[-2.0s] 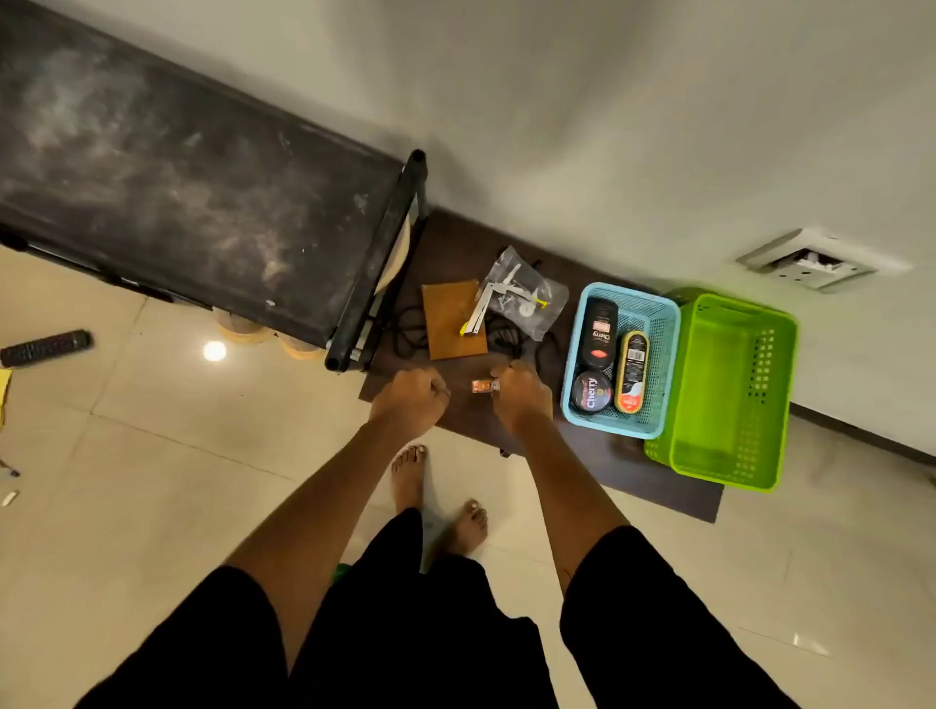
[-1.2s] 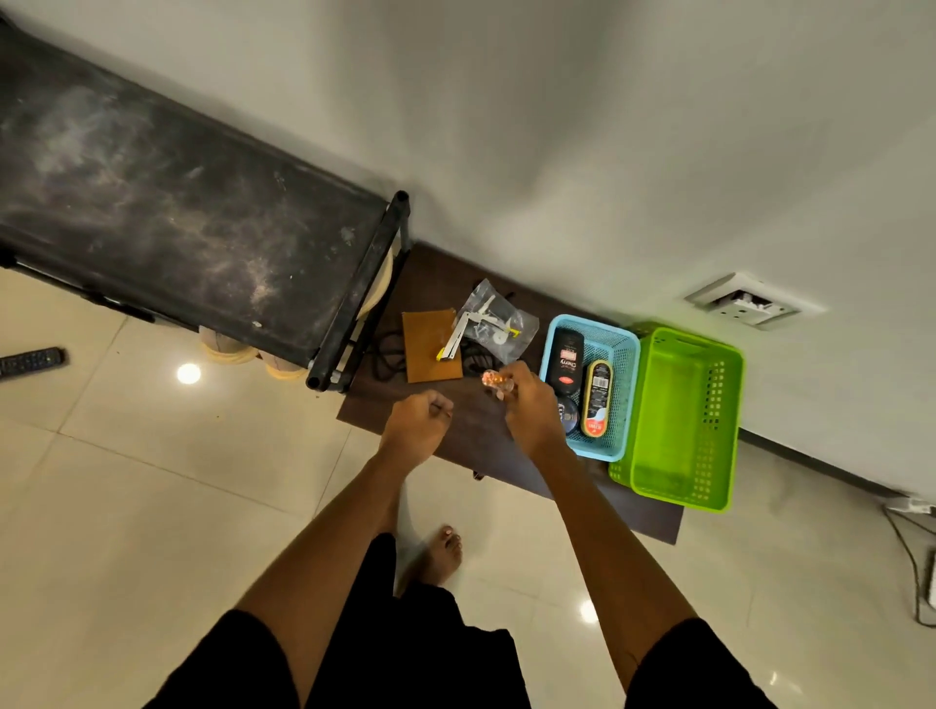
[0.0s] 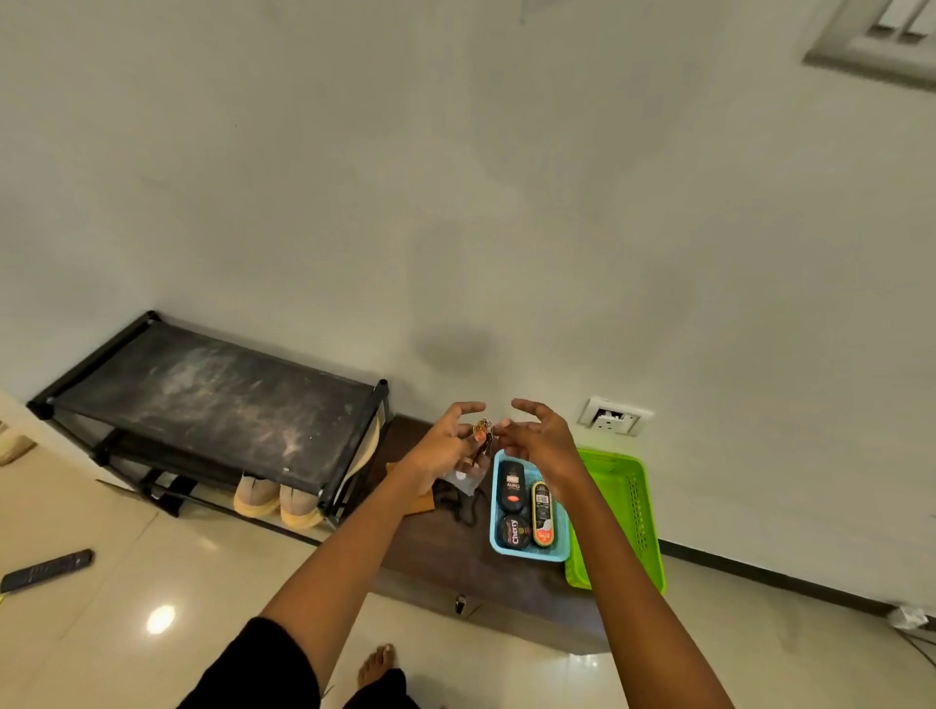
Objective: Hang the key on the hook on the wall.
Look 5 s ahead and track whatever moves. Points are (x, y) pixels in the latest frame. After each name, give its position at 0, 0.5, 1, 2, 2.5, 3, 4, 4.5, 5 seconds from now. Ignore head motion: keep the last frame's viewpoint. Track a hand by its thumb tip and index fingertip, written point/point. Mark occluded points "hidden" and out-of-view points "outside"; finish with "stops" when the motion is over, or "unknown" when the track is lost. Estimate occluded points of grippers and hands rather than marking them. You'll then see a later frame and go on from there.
key bunch with orange tag: (484, 436) (513, 420) (534, 416) (647, 174) outside outside outside outside outside
left hand: (485, 437)/(487, 410) (509, 423)/(513, 393) (519, 407)/(518, 388) (502, 266)/(525, 266) outside outside outside outside outside
right hand: (500, 423)/(509, 407) (524, 415)/(513, 397) (535, 399)/(536, 396) (649, 137)/(647, 135) outside outside outside outside outside

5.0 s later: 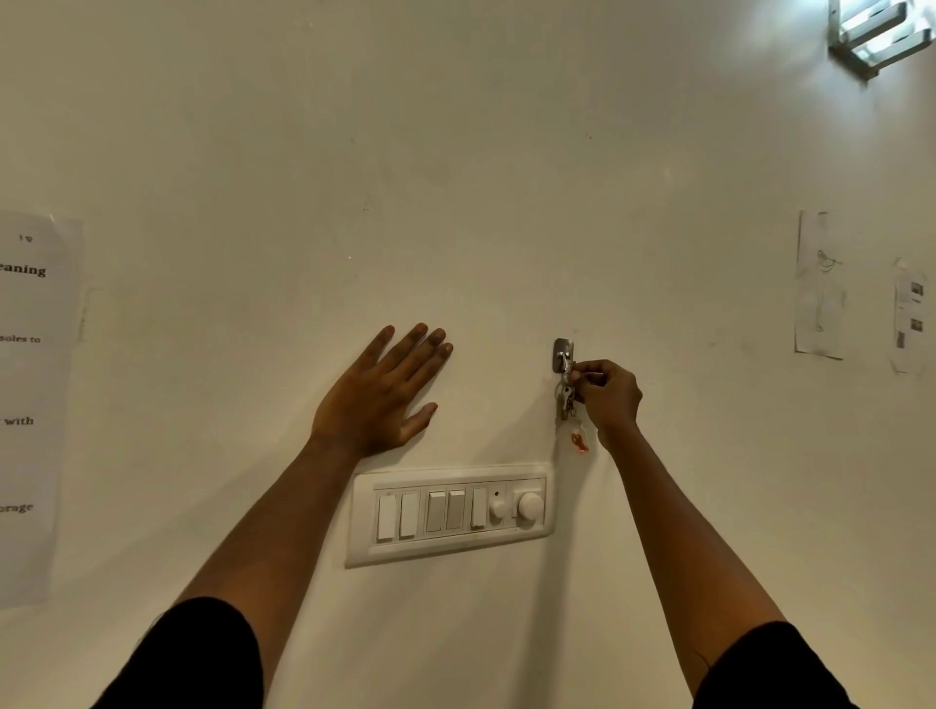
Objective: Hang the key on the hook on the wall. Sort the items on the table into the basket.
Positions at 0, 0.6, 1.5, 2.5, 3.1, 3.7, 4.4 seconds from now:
left hand: (431, 401)/(438, 341) (433, 477)/(439, 388) unknown
right hand: (575, 380)/(574, 371) (536, 455)/(533, 456) outside outside outside outside outside

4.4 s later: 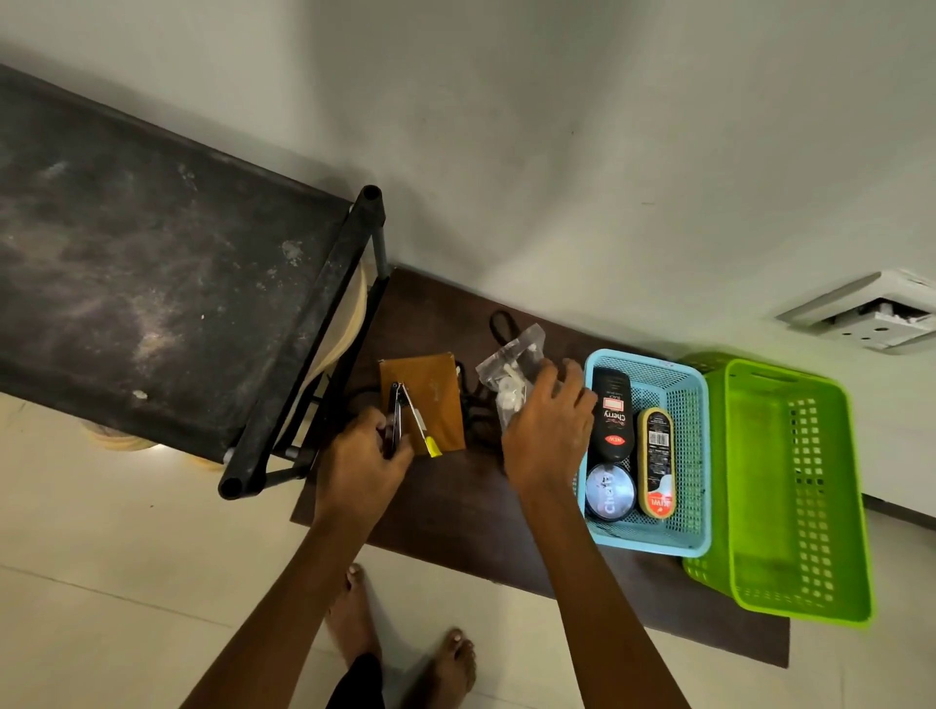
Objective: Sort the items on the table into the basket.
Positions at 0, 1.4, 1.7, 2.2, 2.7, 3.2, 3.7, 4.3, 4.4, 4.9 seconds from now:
small keys on a ring: hidden (447, 391) (447, 391) (461, 373) (557, 391) outside hidden hidden hidden hidden
brown leather wallet: (423, 402) (528, 386) (541, 380) stops
clear plastic bag of small items: (513, 376) (516, 351) stops
left hand: (409, 435)/(392, 428) (397, 424)/(376, 413) (407, 421)/(386, 409) (413, 412)/(393, 399) (529, 363)/(536, 360) outside unknown
right hand: (524, 422)/(546, 374) (511, 367)/(493, 342) (456, 379)/(429, 356) (454, 381)/(455, 368) (546, 371)/(541, 363) outside unknown

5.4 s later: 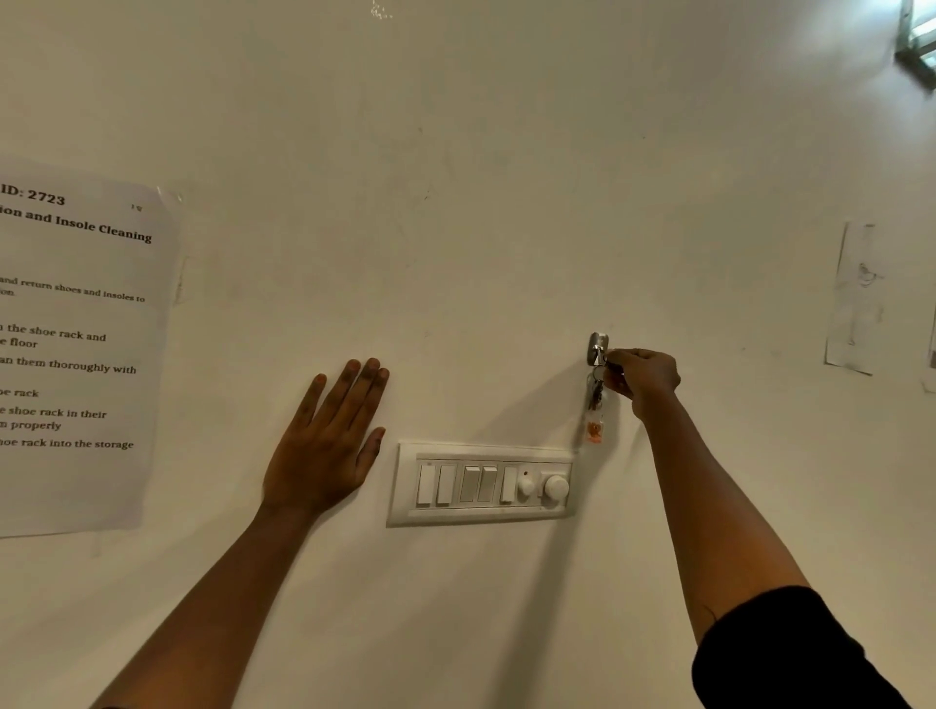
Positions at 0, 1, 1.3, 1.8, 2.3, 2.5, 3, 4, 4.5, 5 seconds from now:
left hand: (376, 423)/(373, 368) (372, 434)/(376, 373) (355, 532)/(360, 459) outside outside unknown
right hand: (607, 357)/(609, 358) (572, 434)/(571, 425) (466, 601)/(460, 595) outside outside outside outside outside outside outside

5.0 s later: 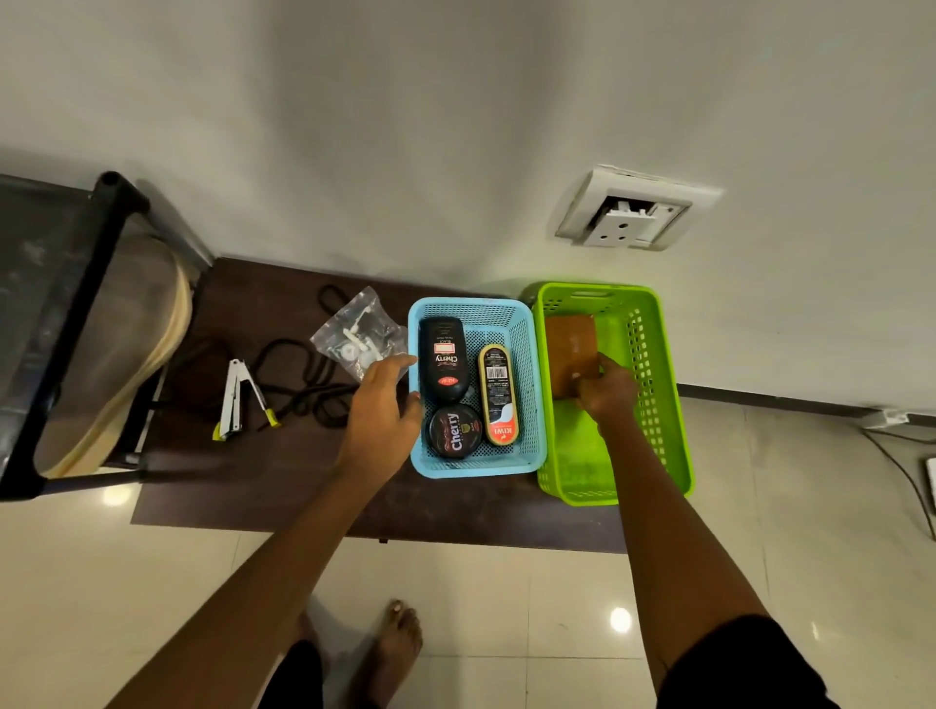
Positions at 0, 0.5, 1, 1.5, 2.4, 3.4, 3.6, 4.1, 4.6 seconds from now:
clear plastic bag of small items: (360, 335) (360, 335) (377, 347) (362, 320) (608, 361) (563, 345) (563, 345) (567, 352) (567, 352)
left hand: (411, 391)/(412, 355) (368, 392)/(368, 358) (301, 387)/(283, 338) (283, 388)/(268, 342) (406, 382)/(407, 341) (423, 384)/(429, 350) (423, 388)/(430, 354) (383, 395)/(392, 366) (269, 402)/(201, 398)
right hand: (567, 377)/(576, 368) (551, 304)/(554, 289) (373, 319)/(380, 295) (331, 306)/(360, 301) (626, 361)/(637, 354) (537, 380)/(565, 326) (540, 381)/(555, 323) (555, 348)/(559, 332) (379, 353)/(364, 350)

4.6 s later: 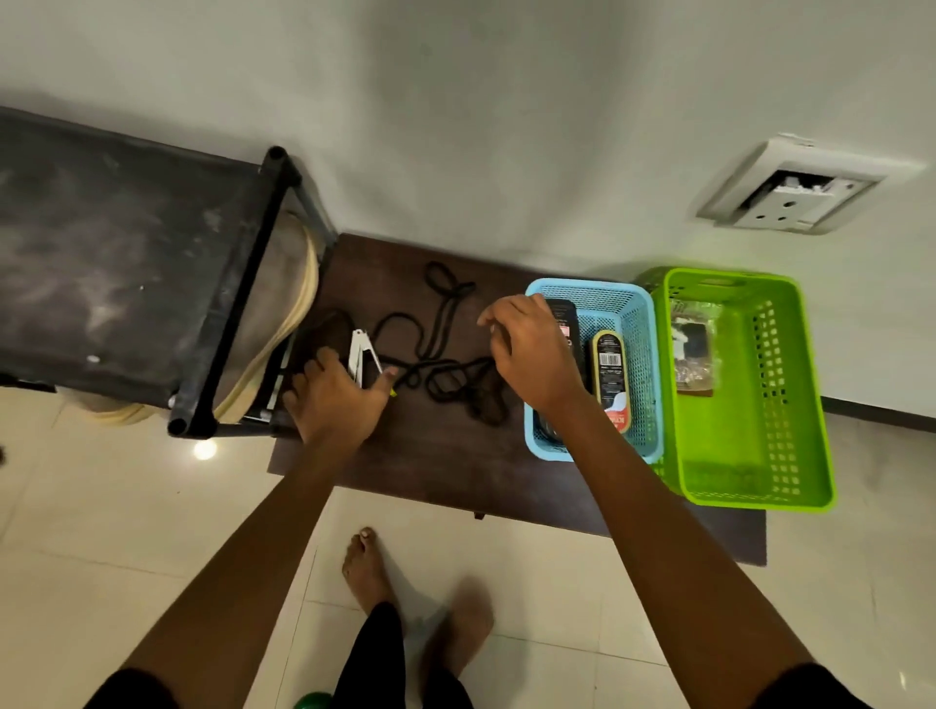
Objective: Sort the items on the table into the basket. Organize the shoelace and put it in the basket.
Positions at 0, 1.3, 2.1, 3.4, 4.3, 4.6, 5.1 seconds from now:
white and yellow stapler: (363, 361) (611, 306) (758, 363) hidden (735, 354) stops
black shoelace: (436, 368) (436, 368) (436, 368) (436, 368) (436, 368) (421, 377) (425, 400)
left hand: (389, 372)/(329, 363) (610, 338)/(602, 266) (636, 354)/(627, 300) (490, 331)/(478, 292) (394, 378)/(397, 371) (383, 379)/(394, 368) (392, 353)/(399, 360)
right hand: (502, 331)/(486, 327) (606, 332)/(615, 330) (758, 352)/(754, 362) (742, 319)/(729, 315) (448, 383)/(449, 357) (451, 378)/(450, 355) (452, 390)/(442, 372)

